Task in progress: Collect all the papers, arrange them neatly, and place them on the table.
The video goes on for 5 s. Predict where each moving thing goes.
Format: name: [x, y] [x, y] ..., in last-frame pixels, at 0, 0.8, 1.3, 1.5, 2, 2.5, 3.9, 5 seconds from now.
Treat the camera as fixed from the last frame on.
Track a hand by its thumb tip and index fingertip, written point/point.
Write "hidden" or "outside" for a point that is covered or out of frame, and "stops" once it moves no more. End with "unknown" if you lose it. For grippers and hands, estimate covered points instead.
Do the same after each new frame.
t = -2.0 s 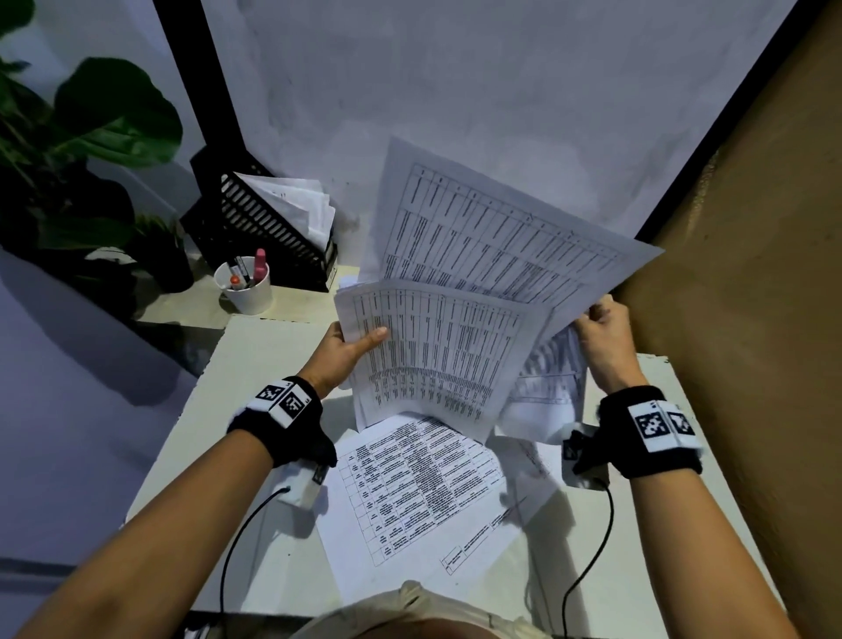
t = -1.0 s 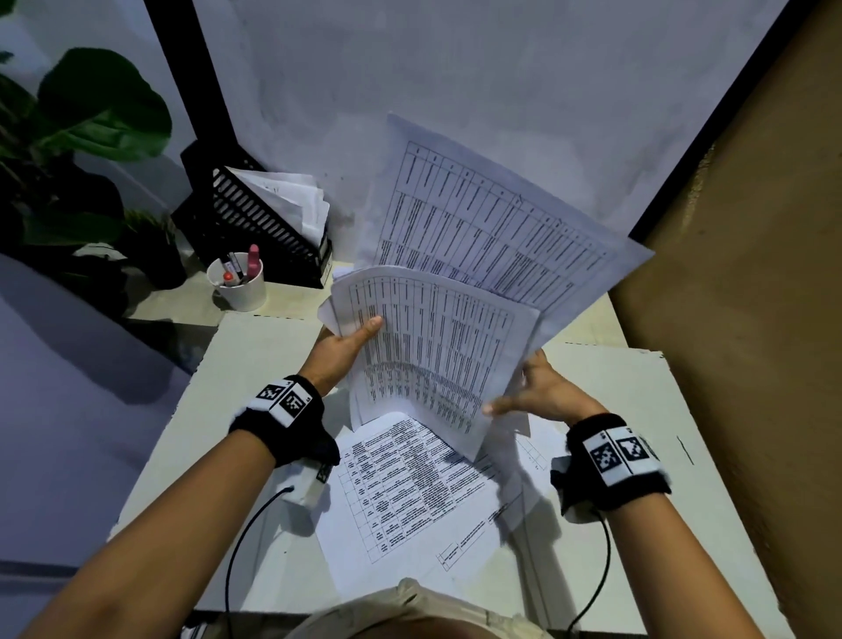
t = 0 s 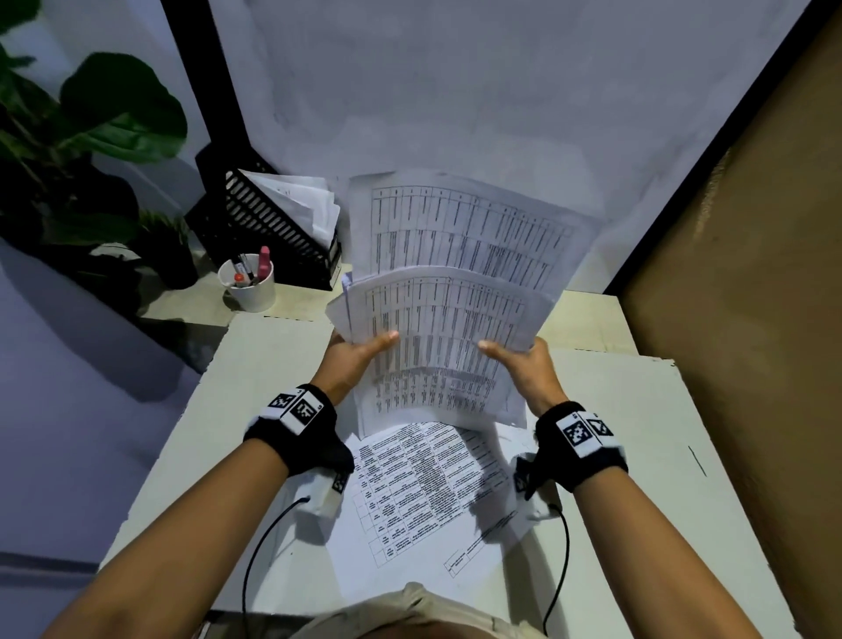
stack of printed papers: [447, 316] [453, 340] [450, 356] [449, 370] [445, 369] [445, 390] [534, 392] [545, 359]
few loose printed sheets: [424, 498] [424, 498] [424, 498] [424, 498] [424, 498] [424, 498] [443, 513] [412, 357]
left hand: [397, 332]/[389, 316] [411, 337]/[403, 327] [371, 288]/[388, 305] [364, 277]/[393, 273] [411, 345]/[393, 329] [411, 383]/[394, 350] [418, 461]/[403, 441] [377, 369]/[377, 366]
right hand: [479, 341]/[484, 324] [482, 361]/[492, 342] [573, 278]/[531, 280] [574, 266]/[530, 277] [479, 354]/[487, 337] [473, 397]/[487, 366] [585, 407]/[580, 402] [545, 375]/[544, 376]

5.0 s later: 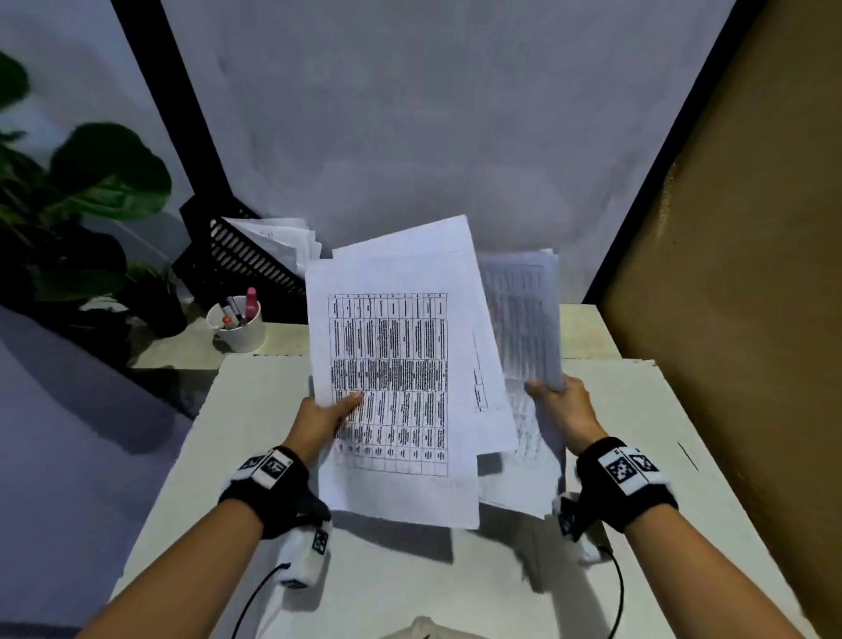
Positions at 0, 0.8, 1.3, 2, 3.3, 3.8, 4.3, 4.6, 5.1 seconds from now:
stack of printed papers: [524, 369] [433, 343] [428, 362] [421, 365] [418, 382] [454, 346] [454, 360] [446, 363] [429, 378]
few loose printed sheets: [397, 379] [423, 358] [421, 376] [412, 377] [412, 385] [450, 343] [450, 358] [443, 361] [426, 378]
left hand: [364, 395]/[364, 391] [383, 359]/[375, 333] [388, 369]/[373, 367] [346, 279]/[368, 282] [380, 354]/[374, 341] [381, 396]/[356, 416] [367, 355]/[363, 344] [363, 384]/[362, 384] [352, 397]/[340, 394]
right hand: [525, 385]/[525, 385] [465, 346]/[467, 345] [461, 374]/[468, 361] [501, 272]/[498, 287] [398, 341]/[397, 319] [499, 278]/[499, 277] [534, 324]/[537, 319] [507, 381]/[510, 367] [494, 398]/[499, 382]

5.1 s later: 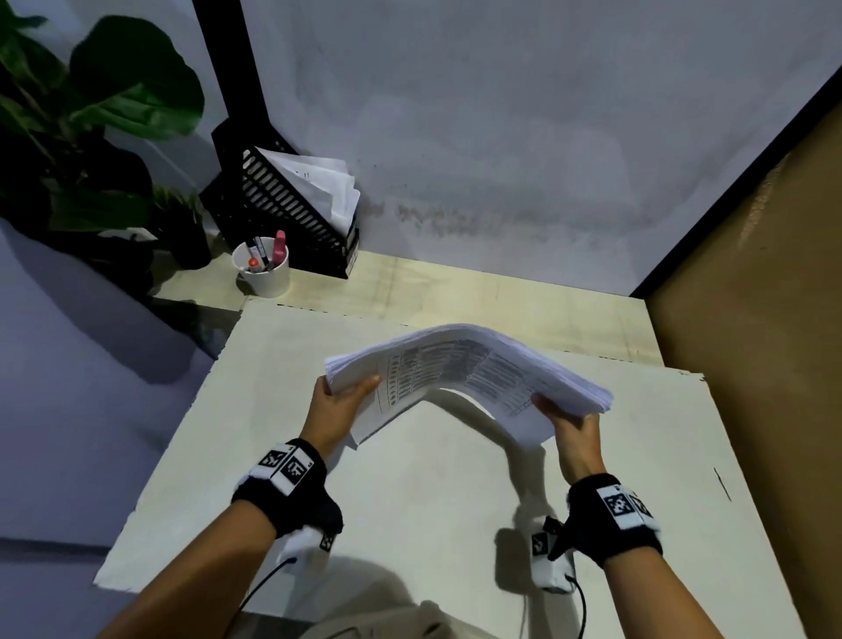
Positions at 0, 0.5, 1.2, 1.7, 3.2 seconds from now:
stack of printed papers: [464, 366] [456, 366] [455, 381] [460, 353] [351, 417]
few loose printed sheets: [464, 369] [456, 366] [455, 381] [460, 357] [351, 417]
left hand: [380, 376]/[366, 367] [363, 354]/[358, 312] [423, 294]/[429, 301] [423, 292]/[419, 301] [301, 401]/[290, 386]
right hand: [532, 399]/[540, 382] [528, 340]/[532, 340] [534, 327]/[540, 316] [533, 326]/[537, 309] [401, 406]/[413, 406]

